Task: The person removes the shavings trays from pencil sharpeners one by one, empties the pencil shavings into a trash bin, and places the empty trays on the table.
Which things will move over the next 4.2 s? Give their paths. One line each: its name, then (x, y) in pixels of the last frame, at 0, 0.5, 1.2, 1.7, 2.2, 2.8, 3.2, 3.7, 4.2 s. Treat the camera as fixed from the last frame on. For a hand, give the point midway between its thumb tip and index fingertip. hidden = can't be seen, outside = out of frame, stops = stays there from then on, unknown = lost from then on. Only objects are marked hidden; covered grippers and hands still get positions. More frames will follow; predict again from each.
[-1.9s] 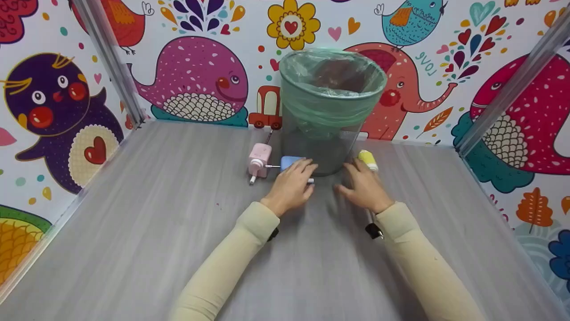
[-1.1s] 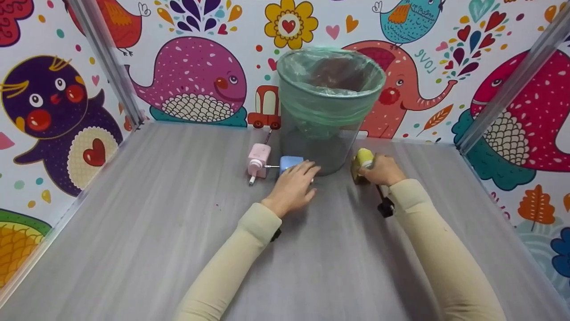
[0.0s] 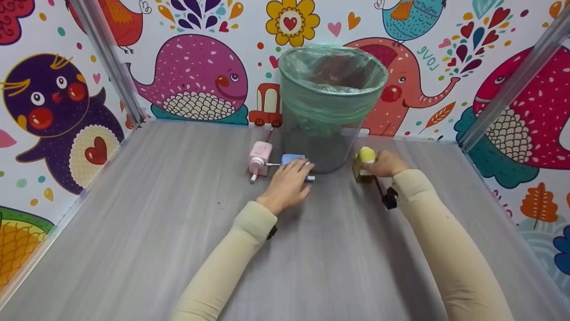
yellow pencil sharpener with red pencil: (364, 163) (364, 163) (358, 164) (354, 169) (345, 176) (328, 184) (319, 186) (313, 187) (310, 186)
right hand: (369, 170) (367, 168) (364, 170) (362, 171) (350, 177) (332, 185) (323, 187) (315, 187) (313, 182)

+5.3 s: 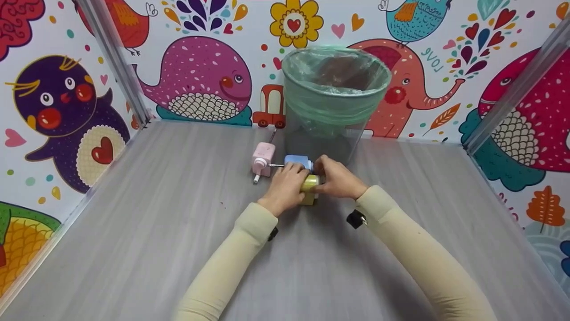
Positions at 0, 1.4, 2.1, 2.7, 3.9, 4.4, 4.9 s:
right hand: (312, 184) (314, 207) (311, 202) (310, 205) stops

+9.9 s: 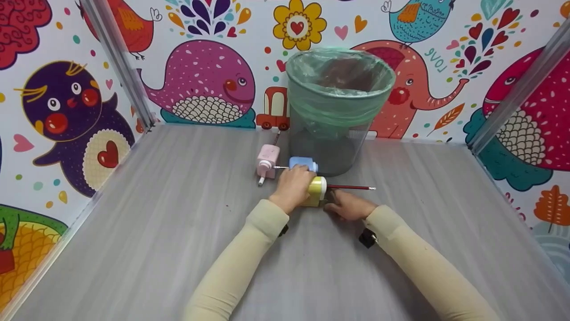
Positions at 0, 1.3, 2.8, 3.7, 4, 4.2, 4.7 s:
translucent yellow shavings tray: (330, 197) (364, 185) (363, 151) (374, 107) (375, 88) (375, 82) (378, 74)
right hand: (327, 208) (370, 194) (367, 162) (383, 114) (383, 96) (379, 87) (379, 75)

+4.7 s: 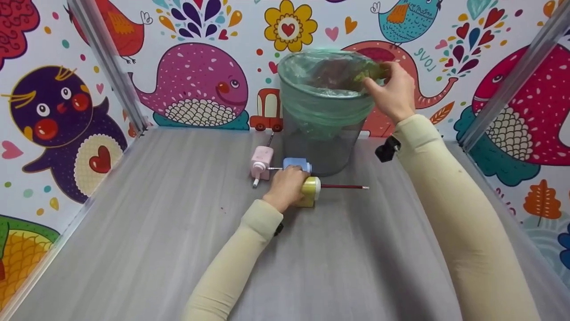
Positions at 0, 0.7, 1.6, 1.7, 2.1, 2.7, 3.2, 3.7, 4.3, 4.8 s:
translucent yellow shavings tray: (369, 74) (361, 75) (351, 74) (350, 74) (349, 75) (347, 76) stops
right hand: (369, 75) (356, 77) (351, 76) (350, 76) (349, 77) (348, 78) stops

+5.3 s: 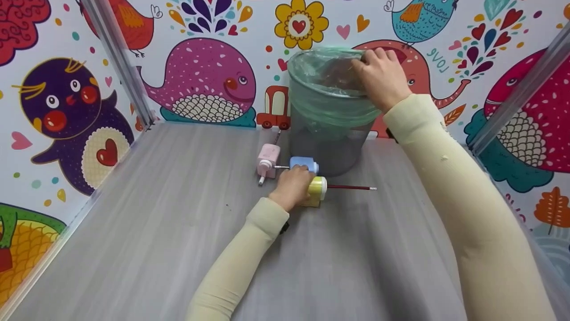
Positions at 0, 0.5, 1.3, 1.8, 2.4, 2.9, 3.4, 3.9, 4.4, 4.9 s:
translucent yellow shavings tray: (356, 74) (363, 73) (363, 76) (364, 77) (386, 70) (412, 102) (376, 166) (358, 180) (353, 177) (351, 176)
right hand: (357, 76) (364, 77) (365, 82) (368, 83) (384, 76) (414, 109) (378, 169) (363, 188) (356, 189) (355, 188)

